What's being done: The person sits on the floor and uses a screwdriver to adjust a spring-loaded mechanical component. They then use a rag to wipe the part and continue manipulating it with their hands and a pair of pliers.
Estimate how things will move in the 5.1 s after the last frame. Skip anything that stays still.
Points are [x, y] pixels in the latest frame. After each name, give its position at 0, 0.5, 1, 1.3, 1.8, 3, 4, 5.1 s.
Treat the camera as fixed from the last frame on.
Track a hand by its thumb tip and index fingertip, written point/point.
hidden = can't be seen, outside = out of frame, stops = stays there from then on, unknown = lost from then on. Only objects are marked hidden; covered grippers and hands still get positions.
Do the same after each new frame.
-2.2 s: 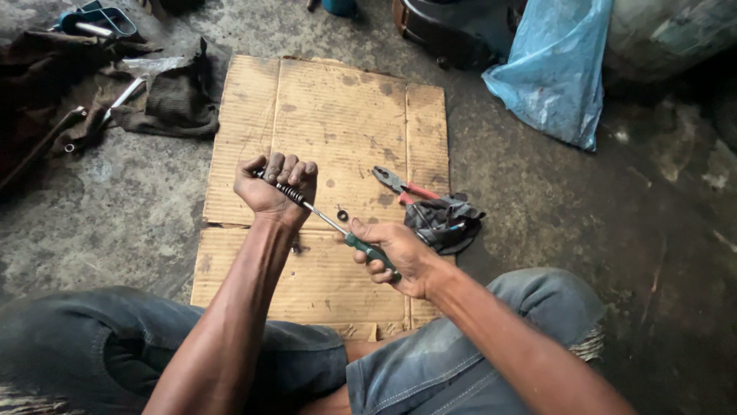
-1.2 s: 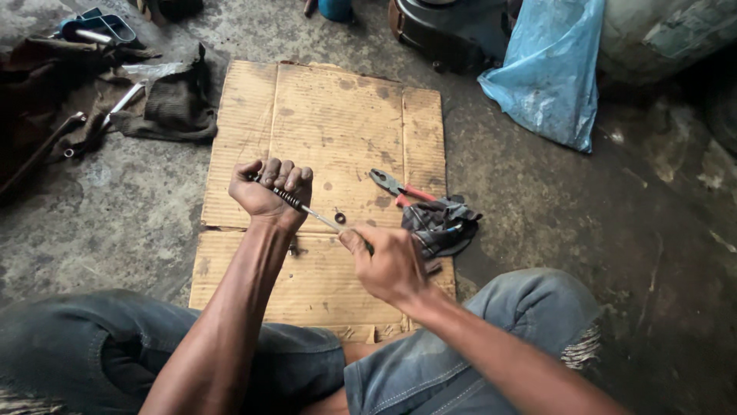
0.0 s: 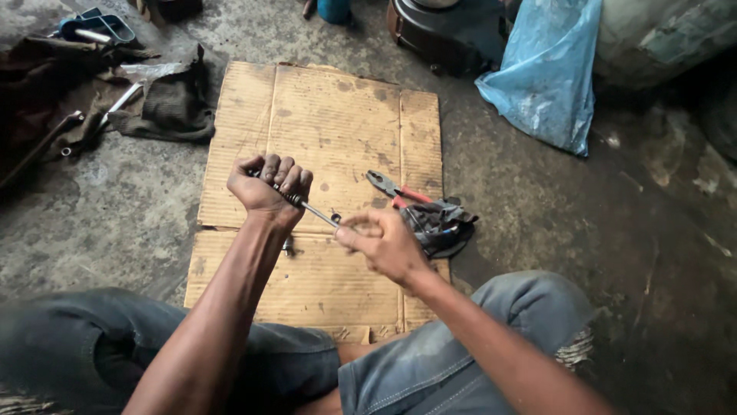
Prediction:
green-handled screwdriver: [347, 231] [353, 226] [350, 232] [351, 236] [349, 237] [373, 257] stops
metal piston with coil spring: [279, 188] [283, 187] [282, 180] [283, 181] [274, 179] [295, 219] [275, 204] hidden
gray checkered rag: [439, 227] [439, 227] [439, 227] [439, 227] [439, 227] [435, 208] [370, 195] [339, 203]
left hand: [256, 153]/[263, 178] [250, 150]/[264, 167] [242, 140]/[265, 169] [268, 143]/[262, 173] [260, 138]/[253, 171] [286, 169]/[345, 171] [285, 176]/[331, 155] [360, 222]/[362, 211]
right hand: [341, 230]/[343, 225] [345, 232]/[349, 216] [341, 230]/[343, 220] [344, 235]/[343, 226] [351, 219]/[332, 237] [456, 171]/[440, 167] [362, 194]/[361, 187] [340, 194]/[334, 185]

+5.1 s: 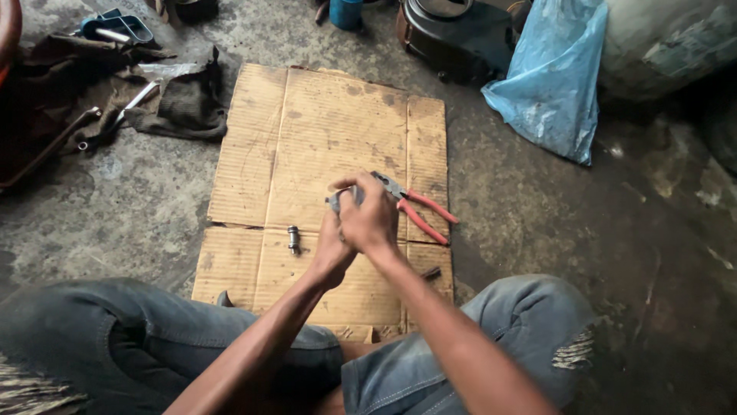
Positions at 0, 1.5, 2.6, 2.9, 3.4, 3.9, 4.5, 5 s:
metal piston with coil spring: hidden hidden hidden hidden [349, 224] [353, 215] [285, 194] [291, 194]
gray checkered rag: [346, 199] [372, 191] [321, 212] [352, 179] [348, 186] [374, 186] [452, 232] [452, 232]
left hand: [365, 221]/[367, 211] [400, 268]/[399, 217] [304, 166]/[348, 175] [322, 170]/[375, 187] [327, 185]/[365, 186] [348, 178]/[366, 194] [301, 183]/[300, 193] [318, 204]/[303, 204]
right hand: [346, 192]/[341, 183] [367, 183]/[349, 173] [306, 227]/[318, 196] [329, 176]/[341, 168] [351, 163]/[350, 171] [386, 146]/[381, 149] [371, 226]/[375, 206] [334, 223]/[327, 208]

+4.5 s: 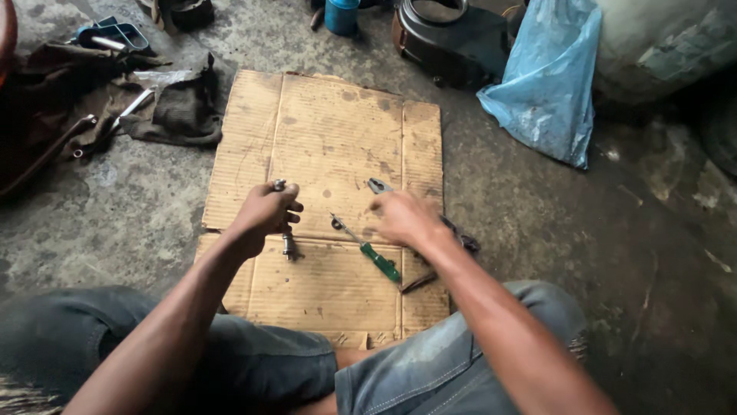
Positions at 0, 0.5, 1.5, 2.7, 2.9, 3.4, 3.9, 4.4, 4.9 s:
metal piston with coil spring: [281, 198] [287, 198] [282, 201] [291, 203] [291, 203] [311, 217] [320, 233] [322, 224] [334, 229]
gray checkered rag: [458, 240] [458, 240] [442, 248] [438, 247] [436, 244] [436, 244] [436, 244] [402, 234] [348, 220]
left hand: [296, 187]/[295, 197] [314, 207]/[299, 207] [306, 202]/[295, 210] [316, 201]/[309, 212] [316, 201]/[309, 211] [337, 213]/[332, 219] [337, 230]/[334, 226] [324, 208]/[321, 209] [334, 216]/[347, 214]
right hand: [367, 230]/[371, 209] [329, 226]/[323, 212] [408, 250]/[409, 246] [374, 229]/[379, 220] [377, 227]/[384, 219] [354, 226]/[365, 219] [337, 237]/[336, 192] [411, 223]/[402, 215] [339, 218]/[338, 195]

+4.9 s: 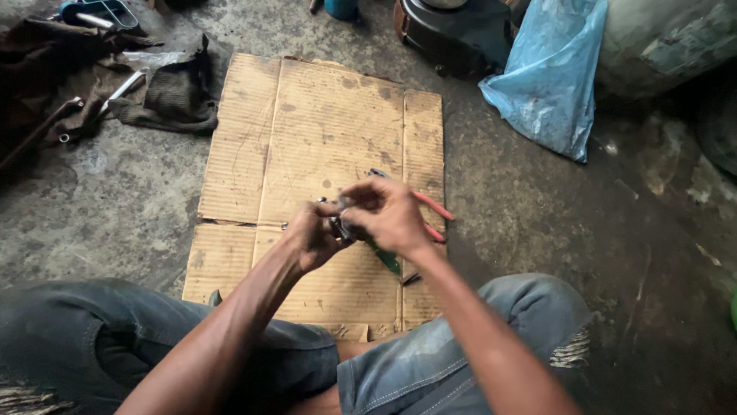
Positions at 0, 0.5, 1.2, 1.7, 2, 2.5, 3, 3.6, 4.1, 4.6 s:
metal piston with coil spring: [335, 224] [343, 219] [329, 209] [332, 201] [339, 205] [324, 206] [318, 205] [321, 206] [325, 197] [326, 201]
gray checkered rag: [355, 217] [359, 200] [360, 208] [358, 207] [359, 204] [365, 208] [356, 215] [356, 210] [361, 220] [360, 227]
left hand: [335, 210]/[349, 209] [357, 212]/[362, 206] [341, 198]/[337, 193] [348, 215]/[352, 204] [359, 197]/[363, 208] [338, 196]/[346, 199] [340, 194]/[348, 200] [344, 200]/[320, 195] [349, 211]/[334, 196] [347, 216]/[334, 202]
right hand: [342, 213]/[342, 190] [357, 192]/[358, 195] [357, 205]/[358, 199] [361, 207]/[366, 204] [358, 195]/[366, 197] [368, 188]/[372, 184] [353, 200]/[355, 193] [362, 200]/[360, 191] stops

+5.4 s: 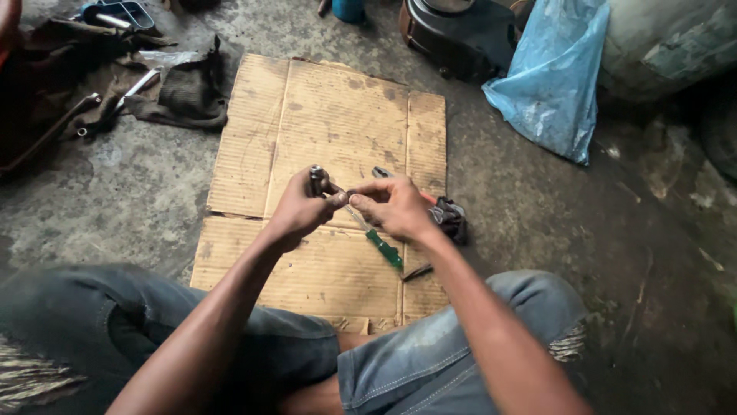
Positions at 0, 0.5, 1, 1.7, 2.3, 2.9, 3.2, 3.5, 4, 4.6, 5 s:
green-handled screwdriver: [373, 236] [373, 236] [373, 236] [373, 236] [373, 236] [373, 236] [367, 224] [378, 204] [367, 200] [392, 186] [384, 199]
metal piston with coil spring: [317, 184] [342, 191] [346, 192] [355, 201] [311, 174] [306, 171] [333, 190] [329, 186] [328, 183] [356, 206] [358, 207]
gray checkered rag: [444, 220] [444, 220] [444, 220] [444, 220] [444, 220] [427, 220] [443, 203] stops
small black rubber ring: [348, 196] [354, 181] [353, 183] hidden hidden hidden hidden hidden hidden hidden hidden
left hand: [347, 195]/[332, 192] [362, 197]/[358, 196] [349, 176]/[357, 199] [353, 186]/[356, 201] [305, 149]/[313, 183] [299, 156]/[309, 185] [328, 176]/[337, 197] [326, 174]/[335, 188] [325, 176]/[329, 182] [348, 192]/[365, 215] [353, 191]/[368, 214]
right hand: [353, 199]/[352, 192] [360, 180]/[357, 175] [357, 182]/[355, 178] [360, 191]/[354, 189] [362, 190]/[364, 180] [412, 199]/[417, 193] [361, 224]/[364, 217] [375, 190]/[374, 189] [353, 201]/[354, 201] [368, 194]/[371, 189] [363, 202]/[365, 194]

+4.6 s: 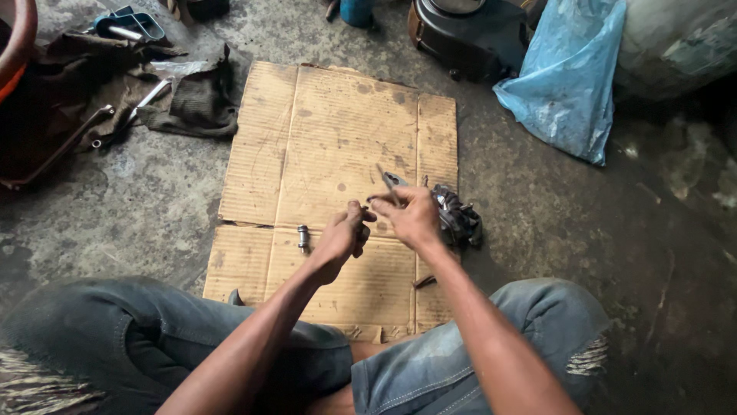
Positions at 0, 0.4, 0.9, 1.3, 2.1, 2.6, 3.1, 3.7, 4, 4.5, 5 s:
green-handled screwdriver: [400, 203] [391, 217] [386, 211] [377, 224] [380, 231] [396, 219] [403, 205] [397, 220] [413, 210] [419, 203] [420, 197]
metal piston with coil spring: [363, 216] [365, 217] [338, 193] [340, 192] [343, 197] [352, 205] [340, 195] hidden hidden hidden [362, 210]
left hand: [355, 202]/[372, 224] [359, 200]/[376, 224] [338, 187]/[341, 204] [340, 189]/[339, 196] [352, 194]/[345, 205] [351, 195]/[351, 228] [334, 177]/[327, 204] [342, 185]/[346, 218] [355, 198]/[347, 228] [371, 211]/[343, 234] [383, 225]/[369, 203]
right hand: [375, 204]/[378, 198] [369, 212]/[372, 204] [374, 198]/[365, 204] [364, 210]/[359, 212] [365, 210]/[358, 227] [375, 210]/[379, 227] [387, 192]/[387, 206] [365, 205]/[369, 208] [381, 212]/[386, 220] [383, 211]/[389, 202] [397, 208]/[405, 200]

